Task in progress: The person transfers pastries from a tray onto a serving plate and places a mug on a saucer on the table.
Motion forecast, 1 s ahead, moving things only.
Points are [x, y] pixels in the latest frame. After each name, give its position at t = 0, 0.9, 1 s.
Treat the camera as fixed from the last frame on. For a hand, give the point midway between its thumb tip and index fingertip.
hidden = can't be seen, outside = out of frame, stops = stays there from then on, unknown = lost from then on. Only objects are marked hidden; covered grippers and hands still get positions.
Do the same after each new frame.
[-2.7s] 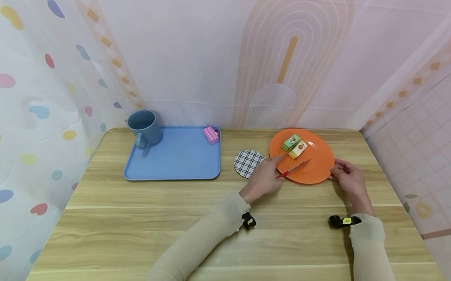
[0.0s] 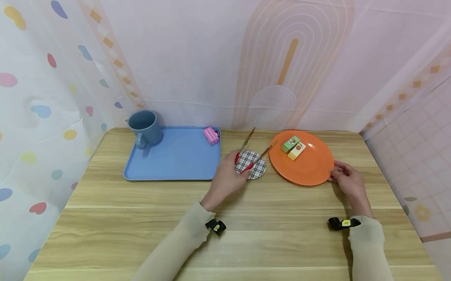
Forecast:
metal tongs with red handles: [246, 159] [234, 155] [233, 155]
left hand: [235, 160] [224, 157] [223, 157]

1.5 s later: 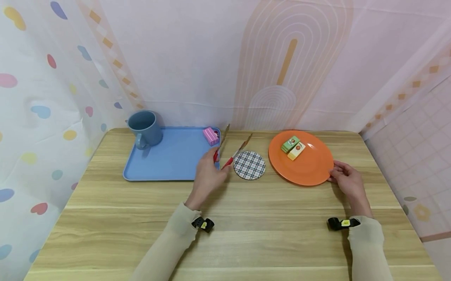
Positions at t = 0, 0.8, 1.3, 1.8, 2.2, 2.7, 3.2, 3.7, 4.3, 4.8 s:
metal tongs with red handles: [225, 155] [213, 152] [205, 153] [202, 153] stops
left hand: [215, 157] [204, 154] [196, 156] [193, 156] [191, 156] stops

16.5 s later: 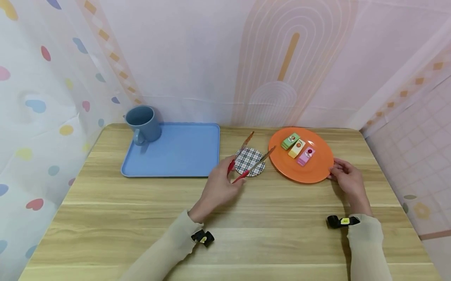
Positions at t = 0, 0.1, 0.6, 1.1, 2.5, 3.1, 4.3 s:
metal tongs with red handles: hidden [237, 164] [227, 163] [217, 164] [184, 172] [172, 178] [156, 185]

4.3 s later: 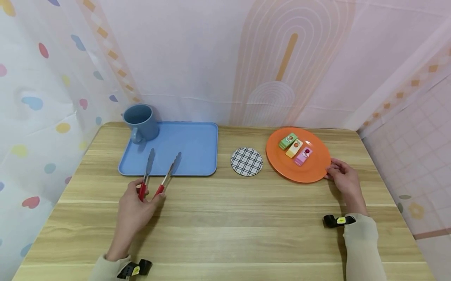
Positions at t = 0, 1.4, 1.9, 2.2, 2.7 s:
left hand: [145, 187] [138, 180] [129, 166] [124, 159] [121, 146]

